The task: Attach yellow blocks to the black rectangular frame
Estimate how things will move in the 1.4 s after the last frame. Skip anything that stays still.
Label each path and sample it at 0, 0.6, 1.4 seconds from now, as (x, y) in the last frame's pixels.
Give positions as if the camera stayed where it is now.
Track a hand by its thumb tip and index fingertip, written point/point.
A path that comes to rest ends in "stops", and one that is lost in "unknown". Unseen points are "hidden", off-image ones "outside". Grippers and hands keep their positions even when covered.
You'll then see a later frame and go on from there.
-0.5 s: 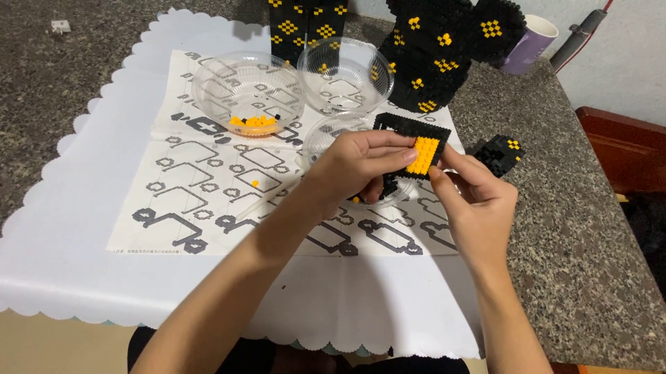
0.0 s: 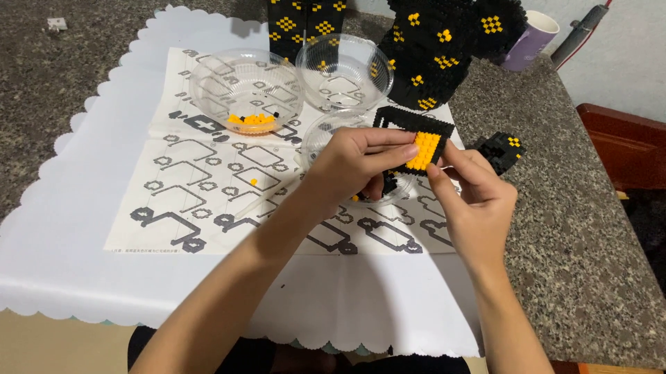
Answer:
left hand: (409, 153)/(416, 140) (404, 145)/(414, 135) (426, 162)/(430, 119)
right hand: (430, 168)/(443, 139) (425, 168)/(439, 141) (455, 159)/(449, 140)

